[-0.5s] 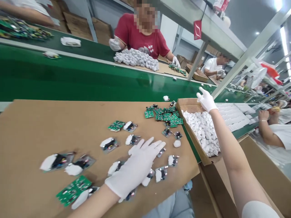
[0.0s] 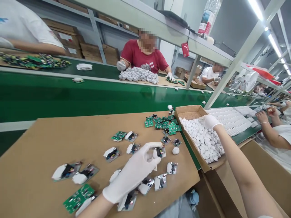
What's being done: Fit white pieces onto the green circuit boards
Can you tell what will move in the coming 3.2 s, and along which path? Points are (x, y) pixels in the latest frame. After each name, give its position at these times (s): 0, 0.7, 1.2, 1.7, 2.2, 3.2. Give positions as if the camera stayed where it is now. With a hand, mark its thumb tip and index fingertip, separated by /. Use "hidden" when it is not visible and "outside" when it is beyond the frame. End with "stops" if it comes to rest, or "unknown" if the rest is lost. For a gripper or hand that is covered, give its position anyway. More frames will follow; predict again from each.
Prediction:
green circuit board with white piece: (159, 152) (157, 158) (154, 158) (150, 161) (151, 163) (150, 167)
small white piece: hidden hidden hidden (157, 160) (154, 165) (152, 169)
left hand: (159, 157)/(160, 146) (159, 161)/(161, 148) (156, 157)/(161, 150) (153, 159)/(156, 159) (155, 162)/(160, 156) (145, 157)/(151, 175)
right hand: (199, 115)/(200, 113) (160, 163)/(157, 157) (157, 164)/(157, 155) (157, 165)/(152, 160) (156, 189)/(168, 147) (150, 181)/(150, 161)

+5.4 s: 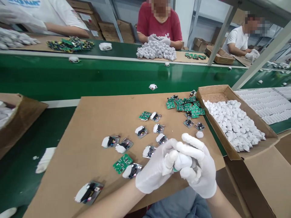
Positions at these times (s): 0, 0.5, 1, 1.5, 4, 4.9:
green circuit board with white piece: (181, 162) (180, 159) (181, 164) (180, 166) (181, 86) (181, 86)
small white piece: (185, 162) (185, 161) (185, 167) (185, 167) hidden hidden
left hand: (180, 151)/(179, 156) (177, 159)/(184, 149) (174, 171)/(186, 155) (176, 156)/(184, 159) (190, 164)/(194, 159) (197, 160)/(191, 133)
right hand: (181, 178)/(179, 145) (181, 174)/(190, 140) (184, 189)/(202, 147) (194, 169)/(186, 156) (234, 92)/(232, 90) (207, 152)/(200, 150)

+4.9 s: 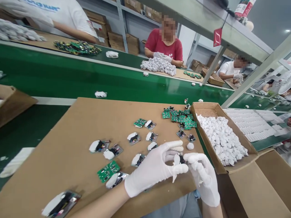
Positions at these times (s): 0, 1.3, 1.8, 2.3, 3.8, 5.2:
green circuit board with white piece: (179, 160) (180, 163) (180, 171) (177, 165) (179, 174) (174, 167)
small white piece: hidden hidden (185, 169) (182, 166) (181, 177) hidden
left hand: (187, 169)/(183, 144) (185, 171)/(183, 150) (185, 177)/(184, 155) (182, 172)/(177, 154) (189, 178)/(180, 179) (186, 183)/(188, 165)
right hand: (196, 162)/(190, 161) (190, 172)/(187, 161) (184, 174)/(185, 171) (198, 189)/(216, 157) unknown

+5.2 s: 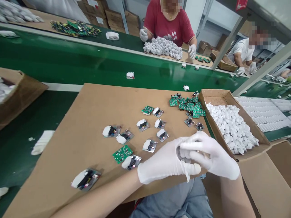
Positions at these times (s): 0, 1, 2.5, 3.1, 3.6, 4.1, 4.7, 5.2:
green circuit board with white piece: (185, 154) (177, 137) (189, 152) (191, 155) (190, 153) (190, 157) (191, 162) (188, 165)
small white piece: hidden (179, 137) (191, 153) (195, 157) (193, 154) (194, 159) (195, 164) (192, 169)
left hand: (197, 169)/(198, 152) (190, 148)/(185, 128) unknown
right hand: (191, 154)/(183, 154) (193, 172)/(182, 167) (189, 159)/(189, 141) (207, 169)/(193, 147) (194, 165)/(198, 139) (194, 185)/(199, 143) (194, 171)/(198, 155) (199, 180)/(199, 160)

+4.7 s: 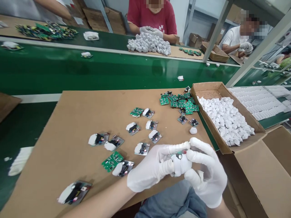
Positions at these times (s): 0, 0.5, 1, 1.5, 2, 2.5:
green circuit board with white piece: (181, 162) (178, 167) (179, 165) (177, 165) (180, 159) (178, 156)
small white piece: (185, 165) (182, 170) (183, 167) (180, 166) (184, 160) (182, 159)
left hand: (184, 161)/(195, 148) (186, 159)/(190, 158) (171, 159)/(189, 158) (174, 158)/(180, 158) (177, 148)/(191, 149) (186, 153)/(188, 152)
right hand: (184, 171)/(187, 155) (189, 181)/(188, 160) (185, 179)/(185, 156) (176, 165)/(180, 154) (185, 171)/(192, 139) (177, 169)/(182, 142)

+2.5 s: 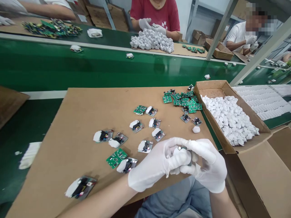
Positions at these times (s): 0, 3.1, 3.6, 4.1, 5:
green circuit board with white piece: (194, 146) (194, 146) (194, 146) (194, 146) (192, 139)
left hand: (191, 152)/(192, 151) (218, 200)/(206, 209) (185, 155)/(195, 143) (186, 148)/(196, 142) (194, 141)/(202, 129)
right hand: (182, 168)/(187, 140) (232, 93)/(234, 91) unknown

